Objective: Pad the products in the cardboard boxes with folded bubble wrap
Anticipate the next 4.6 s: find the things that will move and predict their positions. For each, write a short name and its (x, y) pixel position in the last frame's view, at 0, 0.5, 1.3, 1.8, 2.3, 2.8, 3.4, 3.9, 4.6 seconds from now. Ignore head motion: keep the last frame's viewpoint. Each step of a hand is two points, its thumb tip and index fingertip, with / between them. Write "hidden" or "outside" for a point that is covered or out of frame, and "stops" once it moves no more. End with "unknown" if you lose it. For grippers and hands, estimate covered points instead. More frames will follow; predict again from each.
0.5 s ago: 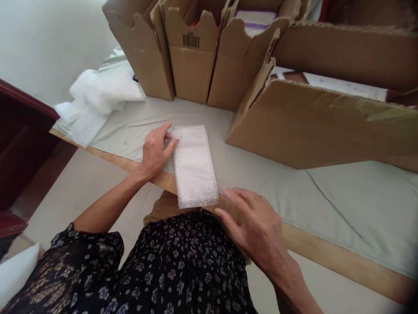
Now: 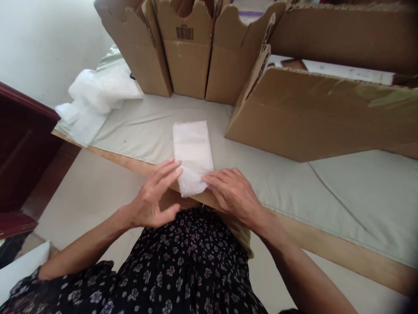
bubble wrap sheet: (193, 158) (198, 161) (205, 165) (207, 162) (207, 177) (238, 192) (244, 200) (333, 163) outside
cardboard box with white carton: (323, 92) (323, 92) (323, 92) (323, 92) (323, 92) (323, 92) (323, 92) (323, 92) (345, 101)
left hand: (179, 196)/(186, 168) (187, 182)/(190, 166) (196, 182)/(201, 176) (187, 178)/(187, 166) (211, 191)/(207, 170) (233, 213)/(231, 176) (231, 210)/(239, 191) (222, 195)/(235, 183) (311, 96)/(333, 89)
right hand: (212, 183)/(203, 183) (220, 183)/(214, 172) (210, 183)/(205, 175) (218, 172)/(212, 165) (227, 191)/(229, 176) (247, 189)/(248, 176) (247, 215)/(244, 196) unknown

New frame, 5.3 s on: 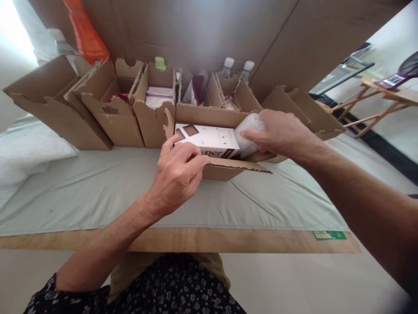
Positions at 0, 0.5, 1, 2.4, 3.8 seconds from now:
bubble wrap sheet: (248, 135) (252, 141) (246, 144) (253, 143) (221, 169)
cardboard box with white carton: (216, 147) (217, 147) (215, 146) (216, 148) (189, 171)
left hand: (198, 160)/(209, 162) (199, 162)/(209, 165) (199, 162)/(210, 163) (194, 158)/(186, 139) (152, 212)/(141, 190)
right hand: (247, 130)/(258, 128) (248, 136)/(254, 129) (253, 143)/(251, 140) (259, 163)/(250, 151) (216, 207)/(221, 189)

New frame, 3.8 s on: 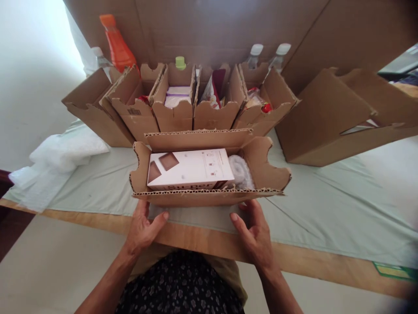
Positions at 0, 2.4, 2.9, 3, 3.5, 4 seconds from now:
bubble wrap sheet: (240, 172) (321, 136) (326, 130) (311, 125) (322, 126) (312, 106)
cardboard box with white carton: (206, 172) (340, 180) (321, 170) (309, 165) (341, 169) (318, 142)
left hand: (166, 209)/(158, 187) (260, 227)/(271, 196) (251, 210)/(260, 179) (251, 215)/(256, 182) (275, 220)/(284, 185) (270, 185)/(267, 152)

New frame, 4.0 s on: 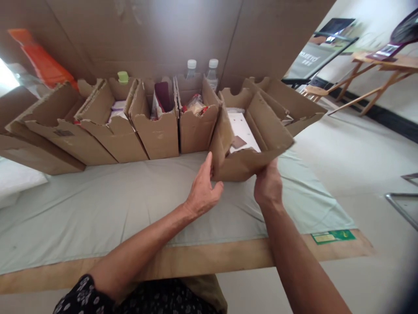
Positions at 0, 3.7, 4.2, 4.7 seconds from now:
cardboard box with white carton: (247, 140) hidden (229, 120) (229, 120)
cardboard box with red snack bag: (197, 116) (150, 149) (144, 152) (144, 152)
long bubble wrap strip: hidden outside (19, 230) (147, 227)
left hand: (219, 184)/(212, 154) outside outside unknown
right hand: (274, 158)/(256, 152) (179, 176)/(186, 179) unknown

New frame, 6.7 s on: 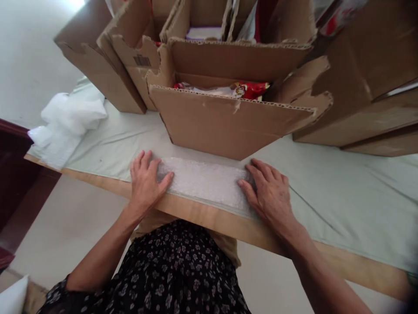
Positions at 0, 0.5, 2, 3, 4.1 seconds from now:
long bubble wrap strip: (204, 182) (202, 214) (204, 190) stops
left hand: (168, 171)/(161, 165) (177, 167)/(184, 152) (193, 207)/(196, 190) (190, 210)/(195, 210) (190, 194)/(191, 183)
right hand: (241, 178)/(244, 169) (229, 255)/(236, 221) (222, 215)/(226, 199) (221, 215)/(215, 209) (216, 204)/(213, 196)

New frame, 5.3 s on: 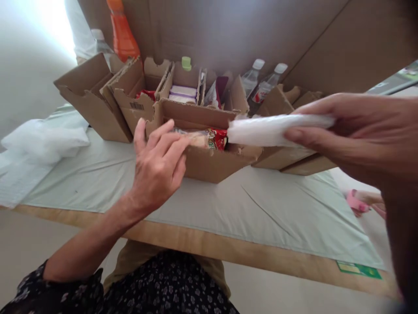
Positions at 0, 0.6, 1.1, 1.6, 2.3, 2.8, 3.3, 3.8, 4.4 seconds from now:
cardboard box with red snack bag: (202, 147) (196, 140) (202, 141) (228, 132) (297, 199) (301, 179) (282, 141) (280, 123) (280, 123)
left hand: (183, 155)/(195, 142) (180, 163)/(193, 162) (162, 161)/(146, 127) (180, 180)/(167, 149) (230, 179)/(224, 150) (250, 197)/(243, 169) (245, 195)/(239, 168) (240, 191)/(235, 172) (238, 190)/(236, 184)
right hand: (285, 119)/(283, 114) (208, 149)/(225, 149) (282, 154)/(272, 149) (250, 181)/(256, 178) (273, 251)/(287, 241) (262, 215)/(275, 205) (246, 172)/(264, 172) (244, 168)/(243, 165) (236, 134)/(237, 112)

